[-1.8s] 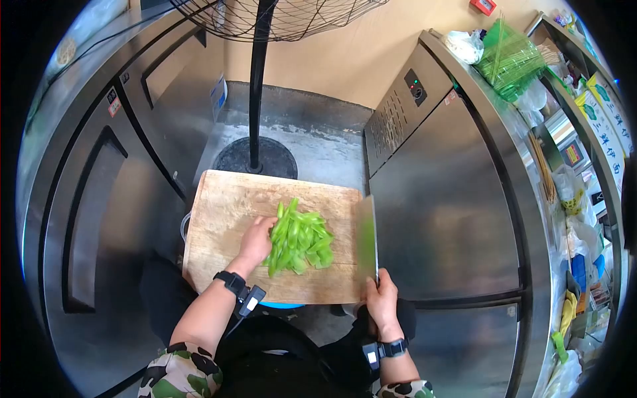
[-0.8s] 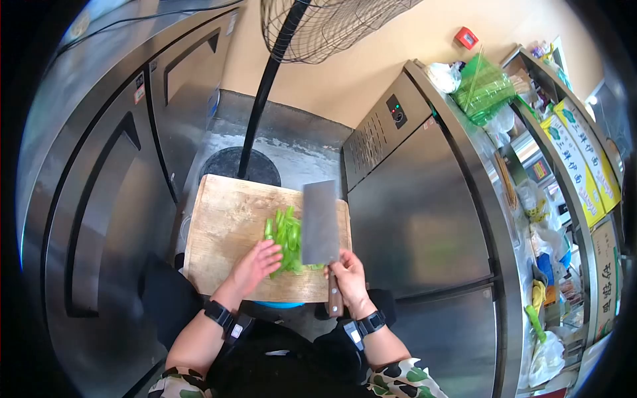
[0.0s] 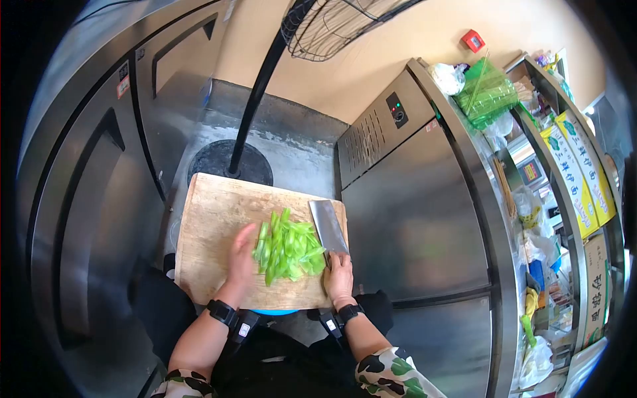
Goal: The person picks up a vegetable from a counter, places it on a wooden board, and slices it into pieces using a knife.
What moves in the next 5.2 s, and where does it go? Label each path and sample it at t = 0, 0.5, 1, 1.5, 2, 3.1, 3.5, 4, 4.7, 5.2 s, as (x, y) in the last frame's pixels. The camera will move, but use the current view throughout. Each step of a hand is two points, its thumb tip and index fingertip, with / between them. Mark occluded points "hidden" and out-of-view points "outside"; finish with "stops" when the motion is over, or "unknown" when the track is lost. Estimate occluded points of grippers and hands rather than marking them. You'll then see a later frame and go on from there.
steel cleaver with wooden handle: (329, 229) (331, 239) (331, 239) (331, 239) (331, 239) (331, 237) (338, 243) (272, 269) (270, 274) (275, 273)
long green celtuce stalk: (529, 330) (529, 330) (531, 331) outside (193, 278) (211, 258) (204, 246) (204, 245) (204, 251) (202, 251)
left hand: (254, 243)/(257, 226) (230, 240)/(231, 231) (203, 236)/(205, 227) (338, 347)/(341, 300) (204, 271)/(211, 277) (241, 283)/(251, 279) (241, 294)/(244, 279) (246, 292)/(246, 276) (254, 288)/(253, 271) (253, 289)/(250, 272)
right hand: (330, 268)/(333, 253) (363, 276)/(362, 263) (519, 323)/(520, 319) (444, 375)/(449, 370) (251, 317)/(255, 282) (330, 282)/(336, 265) (339, 286)/(342, 284) (302, 302)/(305, 299) (279, 312)/(283, 306) (274, 311)/(279, 308)

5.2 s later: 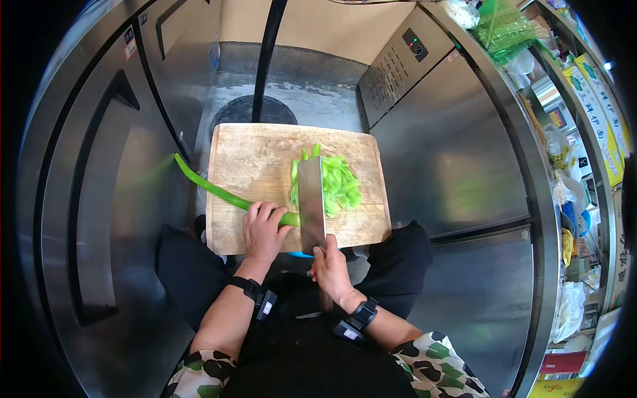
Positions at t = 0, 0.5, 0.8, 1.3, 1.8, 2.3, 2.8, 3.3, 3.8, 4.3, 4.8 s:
steel cleaver with wooden handle: (312, 207) (304, 205) (288, 190) (325, 187) (393, 186) (384, 194) (377, 190) (313, 216) (310, 214) stops
left hand: (290, 229)/(285, 211) (288, 229)/(284, 212) (286, 231)/(284, 213) (297, 213)/(299, 206) (309, 225)/(312, 219) (219, 381)/(221, 374) (242, 317)/(245, 319) (282, 229)/(285, 213) (278, 231)/(280, 216) (283, 226)/(282, 214) (285, 225)/(284, 214)
right hand: (313, 249)/(319, 246) (310, 247)/(316, 242) (304, 228)/(308, 220) (346, 226)/(338, 212) (395, 217)/(394, 209) (390, 228)/(388, 218) (380, 223)/(378, 216) (338, 251)/(341, 245) (337, 249)/(340, 241) stops

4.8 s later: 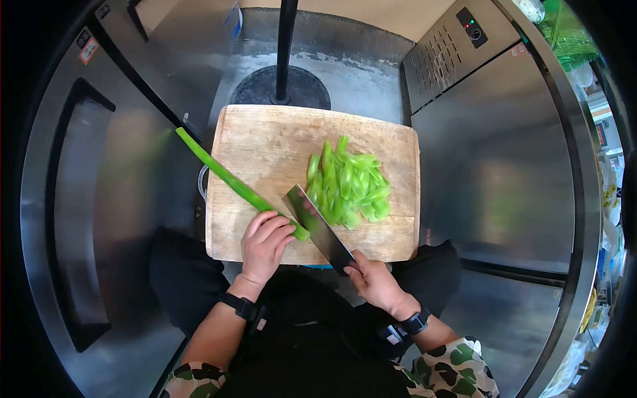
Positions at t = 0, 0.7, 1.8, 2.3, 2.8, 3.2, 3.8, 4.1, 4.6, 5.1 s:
steel cleaver with wooden handle: (320, 229) (315, 229) (304, 241) (309, 238) (307, 245) (303, 240) (304, 244) (303, 244) (299, 236) (305, 243)
right hand: (347, 271)/(351, 262) (348, 270)/(351, 263) (353, 282)/(352, 275) (357, 281)/(354, 272) (361, 291)/(354, 279) (349, 281)/(348, 273) (354, 288)/(351, 278) (353, 289)/(350, 279) (343, 279)/(343, 271) (355, 288)/(352, 276)

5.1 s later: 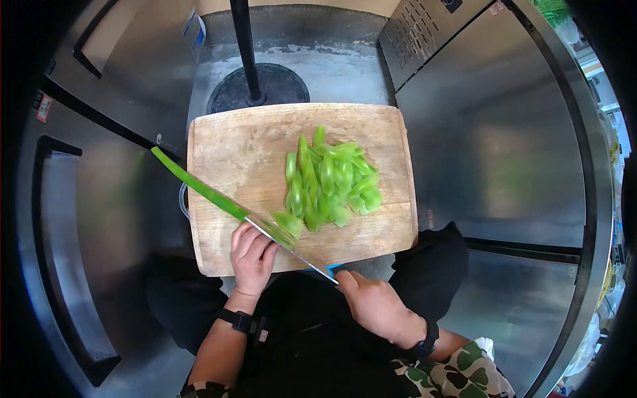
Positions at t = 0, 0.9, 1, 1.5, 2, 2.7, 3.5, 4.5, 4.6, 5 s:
steel cleaver with wooden handle: (291, 250) (294, 241) (296, 240) (290, 254) (281, 242) (283, 245) (289, 236) (280, 226) (287, 219) (282, 239)
right hand: (350, 291)/(345, 279) (336, 280)/(338, 270) (337, 281)/(340, 271) (347, 296)/(343, 286) (334, 284)/(330, 274) (331, 291)/(334, 279) (329, 284)/(333, 274) (317, 269)/(322, 259) (321, 267)/(328, 259) (325, 288)/(328, 277)

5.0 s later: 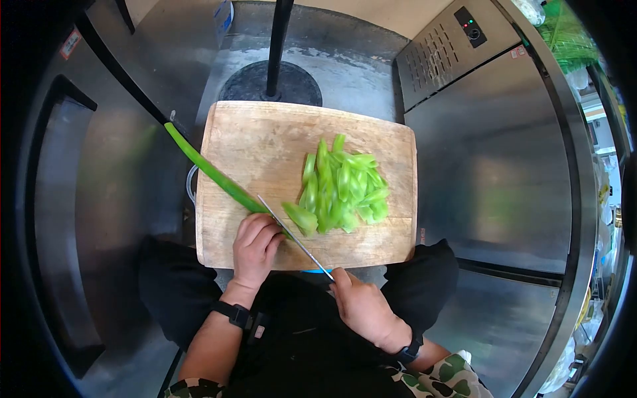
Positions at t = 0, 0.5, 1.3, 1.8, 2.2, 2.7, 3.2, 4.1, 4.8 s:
steel cleaver with wooden handle: (296, 238) (286, 230) (309, 227) (306, 241) (299, 234) (302, 233) (299, 232) (297, 232) (297, 219)
long green celtuce stalk: (224, 182) (219, 178) (236, 192) (234, 190) stops
right hand: (333, 289)/(337, 279) (324, 278)/(328, 271) (344, 278)/(349, 269) (346, 290)/(348, 282) (335, 281)/(339, 272) (339, 284)/(345, 276) (340, 282)/(340, 273) (335, 282)/(341, 274) (331, 271)/(339, 265)

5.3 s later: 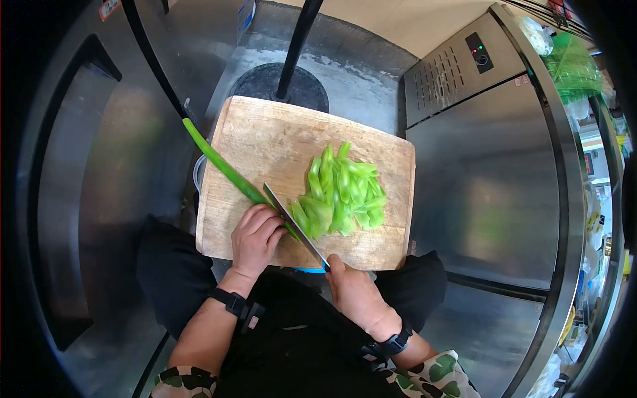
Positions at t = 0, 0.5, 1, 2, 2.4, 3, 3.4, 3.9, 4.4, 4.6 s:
steel cleaver with wooden handle: (296, 226) (301, 208) (291, 223) (289, 221) (284, 214) (287, 220) (279, 207) (315, 196) (296, 224) (295, 225)
right hand: (330, 276)/(333, 267) (321, 260)/(329, 252) (323, 273)/(329, 264) (321, 275)/(327, 266) (312, 265)/(318, 255) (316, 271)/(323, 262) (307, 259)/(313, 249) (335, 247)/(342, 232) (326, 276)/(334, 269) (325, 277)/(332, 270)

